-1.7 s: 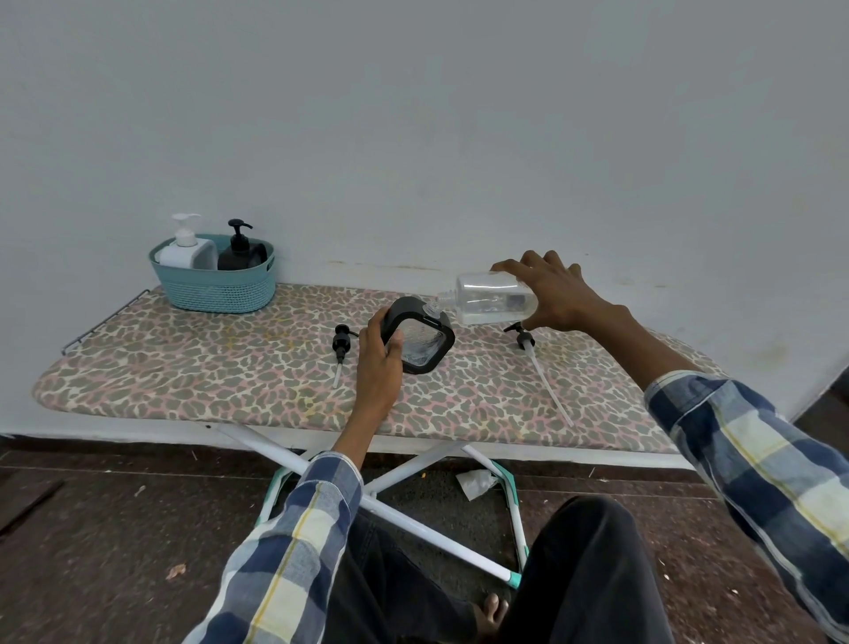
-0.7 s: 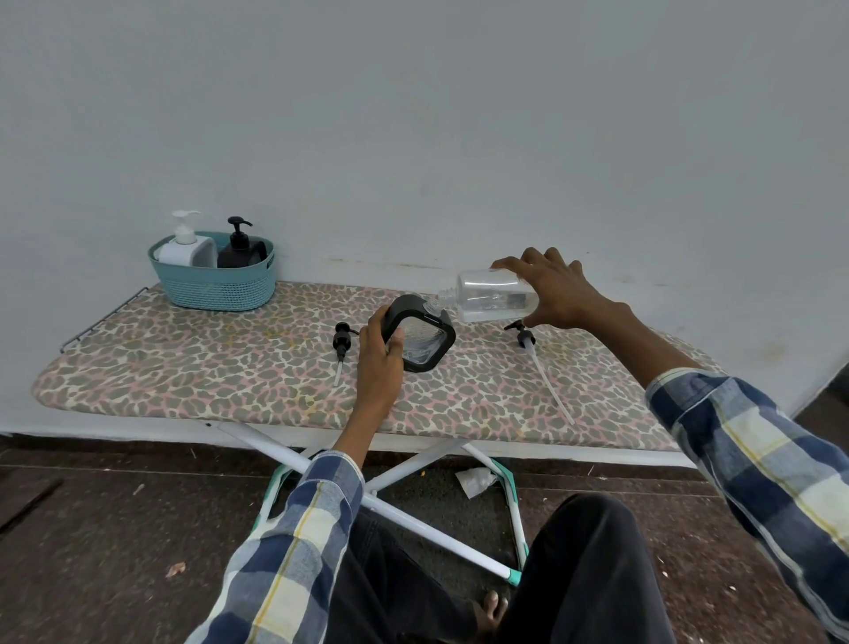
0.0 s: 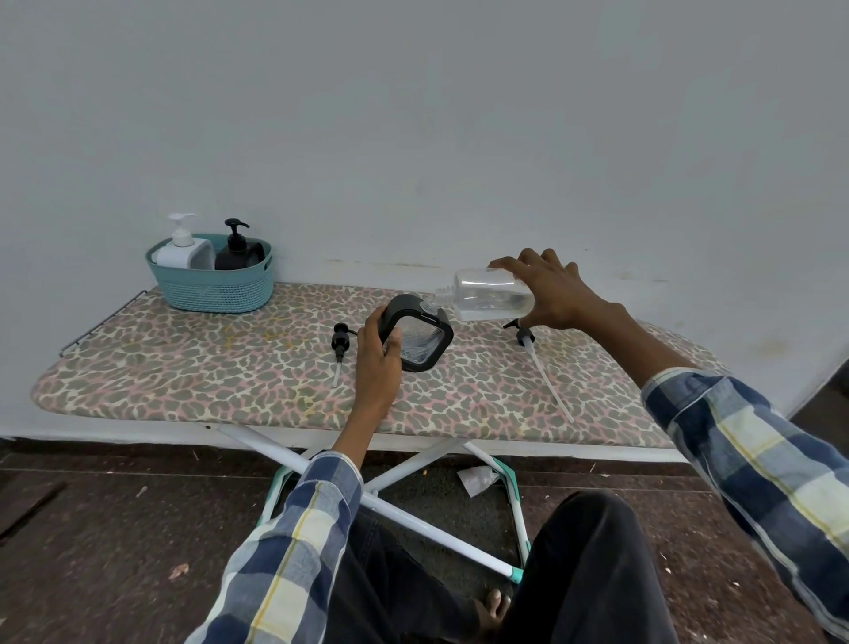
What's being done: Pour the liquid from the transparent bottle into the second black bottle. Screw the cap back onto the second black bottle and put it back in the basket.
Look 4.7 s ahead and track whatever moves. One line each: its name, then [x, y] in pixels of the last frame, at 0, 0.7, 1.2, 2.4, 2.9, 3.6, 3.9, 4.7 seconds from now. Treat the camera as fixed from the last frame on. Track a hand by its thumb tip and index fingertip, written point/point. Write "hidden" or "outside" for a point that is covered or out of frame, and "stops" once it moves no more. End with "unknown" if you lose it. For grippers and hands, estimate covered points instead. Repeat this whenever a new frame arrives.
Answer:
transparent plastic bottle: [488, 293] [479, 303] [498, 312] [502, 305] stops
black pump cap with short tube: [341, 340] [341, 340] [341, 340] [342, 333] [340, 276] [406, 235] [418, 228] [409, 269]
left hand: [398, 328]/[384, 308] [391, 328]/[377, 312] [382, 328]/[376, 315] [350, 333]/[335, 334] [344, 284]/[334, 281] [403, 255]/[391, 228] [408, 283]/[388, 252] [398, 323]/[385, 301]
right hand: [516, 328]/[496, 265] [470, 349]/[491, 292] [468, 335]/[507, 299] [506, 339]/[515, 348] [485, 331]/[480, 349] [399, 251]/[410, 238] [412, 233]/[418, 230] [405, 273]/[409, 276]

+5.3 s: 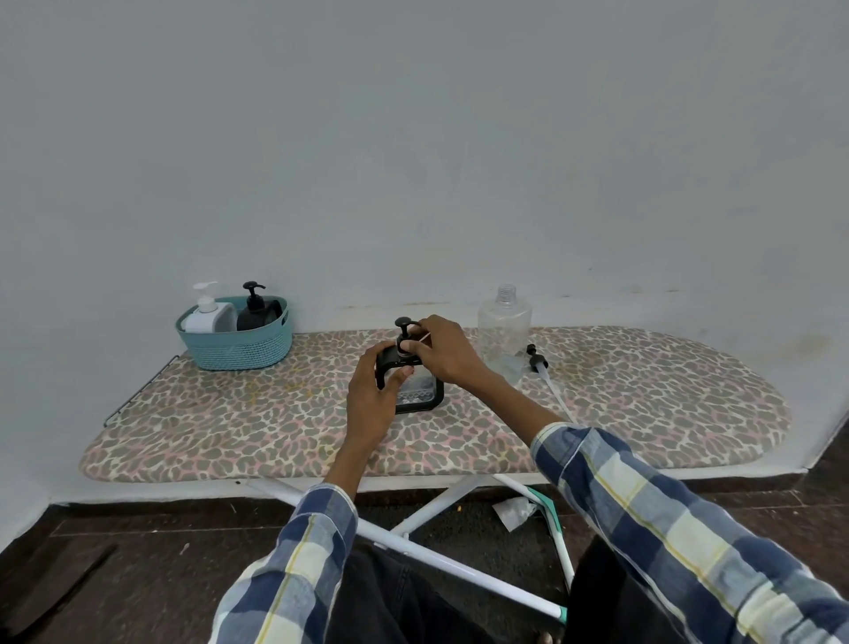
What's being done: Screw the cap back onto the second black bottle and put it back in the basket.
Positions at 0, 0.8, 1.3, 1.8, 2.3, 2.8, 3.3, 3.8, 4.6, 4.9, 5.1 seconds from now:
black pump cap with short tube: [405, 336] [406, 333] [406, 334] [406, 335] [405, 333] [405, 334] [405, 335] [404, 335] [394, 332] [394, 335] [379, 339]
left hand: [408, 364]/[394, 345] [405, 365]/[392, 344] [405, 366]/[390, 344] [405, 365]/[392, 344] [405, 365]/[390, 345] [405, 364]/[388, 345] [405, 365]/[388, 345] [406, 365]/[389, 345] [399, 363]/[384, 343] [399, 365]/[384, 346] [387, 372]/[378, 348]
right hand: [404, 341]/[414, 339] [393, 347]/[419, 336] [407, 350]/[406, 337] [401, 348]/[406, 331] [397, 353]/[421, 347] [404, 349]/[413, 343] [406, 351]/[413, 341] [412, 346]/[407, 337] [397, 351]/[395, 330] [385, 351]/[395, 334] [387, 350]/[387, 335]

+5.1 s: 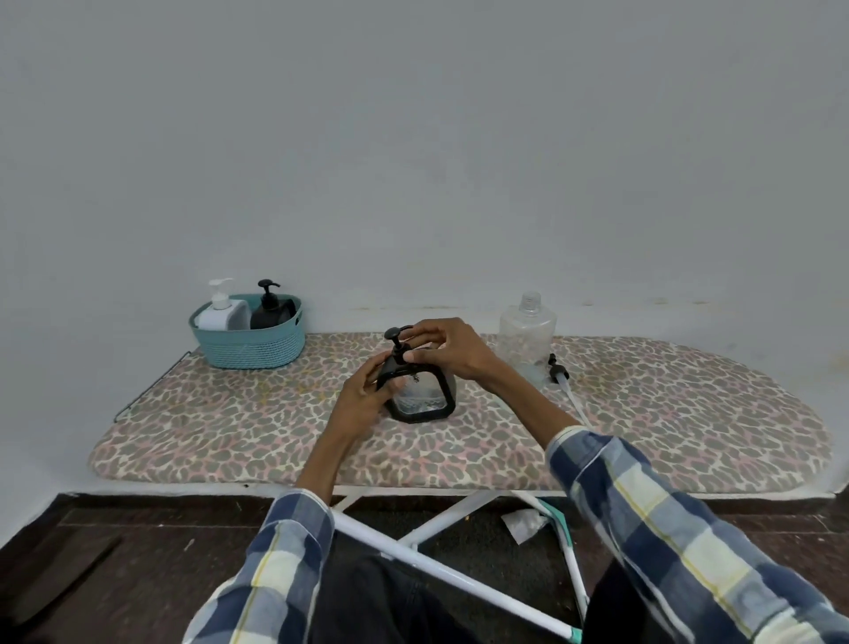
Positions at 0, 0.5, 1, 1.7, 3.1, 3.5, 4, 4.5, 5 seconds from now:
black square bottle with clear window: [418, 389] [427, 395] [436, 389] [432, 399] [247, 322] [223, 289] [237, 282] [229, 282] [228, 286]
black pump cap with short tube: [397, 344] [415, 343] [430, 336] [422, 344] [225, 283] [210, 252] [237, 248] [215, 242] [207, 249]
left hand: [403, 378]/[394, 353] [409, 381]/[409, 355] [422, 371]/[410, 360] [413, 382]/[412, 361] [253, 329]/[215, 330] [236, 292]/[198, 294] [251, 290]/[217, 287] [231, 280]/[197, 284] [232, 286]/[198, 294]
right hand: [405, 356]/[404, 340] [416, 361]/[402, 347] [417, 351]/[423, 345] [427, 366]/[423, 346] [369, 351]/[369, 350] [376, 364]/[375, 368] stops

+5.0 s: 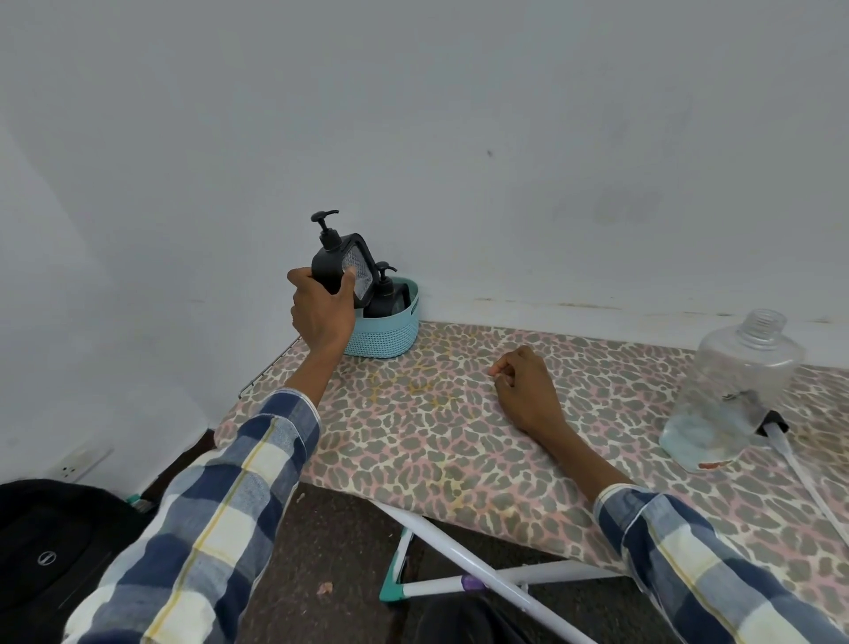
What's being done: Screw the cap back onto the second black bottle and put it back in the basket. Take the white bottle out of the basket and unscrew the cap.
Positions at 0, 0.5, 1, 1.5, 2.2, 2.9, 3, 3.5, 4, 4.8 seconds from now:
black square bottle with clear window: [345, 271] [350, 285] [355, 308] stops
black pump cap with short tube: [326, 228] [348, 245] [355, 279] stops
white square bottle: [334, 296] [334, 296] [334, 296] [334, 290] [327, 263] [486, 340] [540, 375] [583, 417] stops
white pump cap: [335, 271] [335, 271] [335, 271] [333, 271] [309, 229] [474, 291] [523, 322] [600, 364] [603, 371] [611, 371]
left hand: [349, 270]/[316, 277] [361, 285]/[319, 285] [363, 305]/[344, 305] [337, 283]/[323, 285] [319, 244]/[305, 239] [478, 312]/[466, 304] [529, 343]/[519, 329] [594, 384]/[600, 362] [601, 389]/[605, 373] [599, 384]/[598, 340]
right hand: [504, 375]/[494, 377] [505, 376]/[494, 378] [502, 374]/[493, 377] [503, 373]/[493, 377] [505, 374]/[494, 378] [552, 382]/[559, 369] [579, 398]/[596, 365] [591, 432]/[624, 391] [593, 435]/[621, 396] [594, 432]/[618, 400]

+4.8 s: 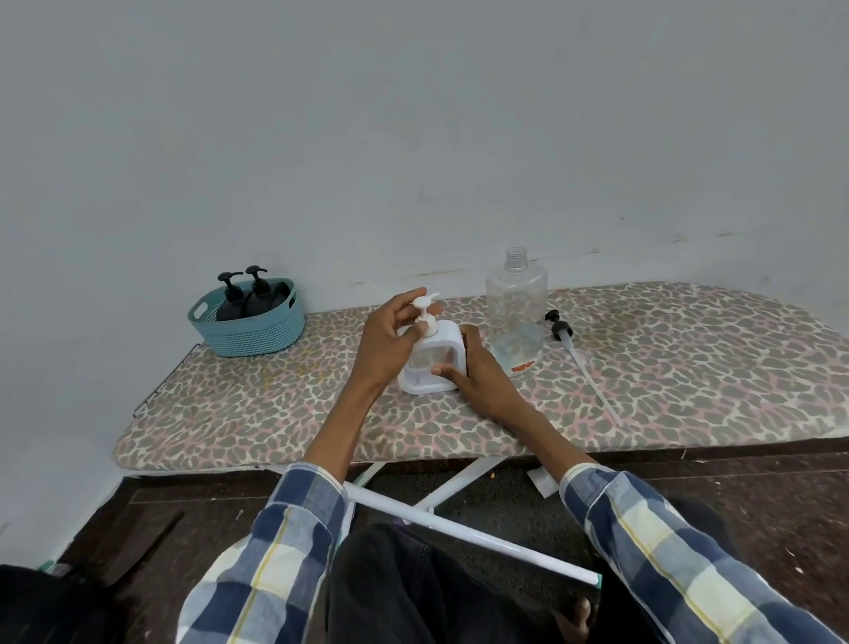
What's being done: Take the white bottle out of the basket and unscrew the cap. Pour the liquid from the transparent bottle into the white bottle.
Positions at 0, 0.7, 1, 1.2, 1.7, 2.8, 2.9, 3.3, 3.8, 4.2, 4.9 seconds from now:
white pump cap: [426, 313] [421, 313] [423, 315] [424, 314] [425, 310] [339, 276] [351, 304] [356, 360] [349, 366] stops
left hand: [424, 325]/[420, 293] [430, 332]/[414, 310] [417, 327]/[410, 316] [426, 330]/[424, 309] [427, 325]/[421, 310] [354, 279]/[352, 299] [361, 304]/[354, 327] [365, 356]/[347, 375] [417, 383]/[401, 339] [429, 372]/[405, 348] [436, 371]/[409, 348]
right hand: [433, 364]/[451, 337] [433, 364]/[450, 337] [433, 365]/[450, 337] [433, 364]/[451, 337] [433, 363]/[452, 336] [434, 364]/[453, 334] [434, 364]/[453, 334] [434, 363]/[452, 333] [433, 362]/[453, 332] [432, 359]/[447, 322] [485, 329]/[548, 290]

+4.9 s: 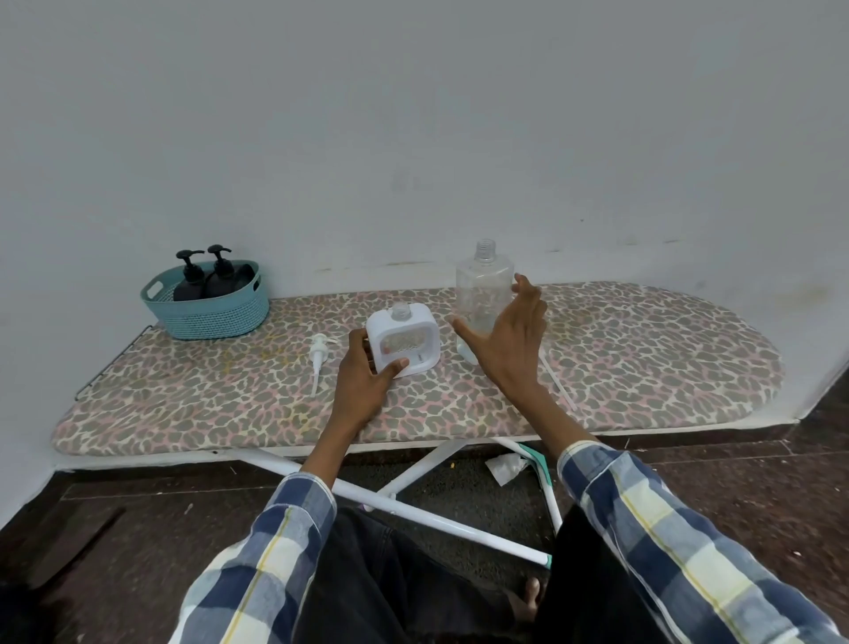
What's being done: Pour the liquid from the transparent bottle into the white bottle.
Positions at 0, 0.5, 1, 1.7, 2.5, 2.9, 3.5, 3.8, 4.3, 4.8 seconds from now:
transparent plastic bottle: [483, 301] [461, 293] [466, 302] [474, 299] [471, 297] [472, 295] [470, 291] [468, 289] stops
left hand: [405, 357]/[378, 334] [395, 349]/[366, 325] [394, 350]/[366, 325] [395, 348]/[370, 314] [391, 347]/[368, 313] stops
right hand: [454, 317]/[514, 282] [448, 327]/[476, 278] [480, 335]/[471, 272] [486, 331]/[473, 269] [492, 326]/[468, 267] [496, 323]/[469, 266] [496, 314]/[466, 260] stops

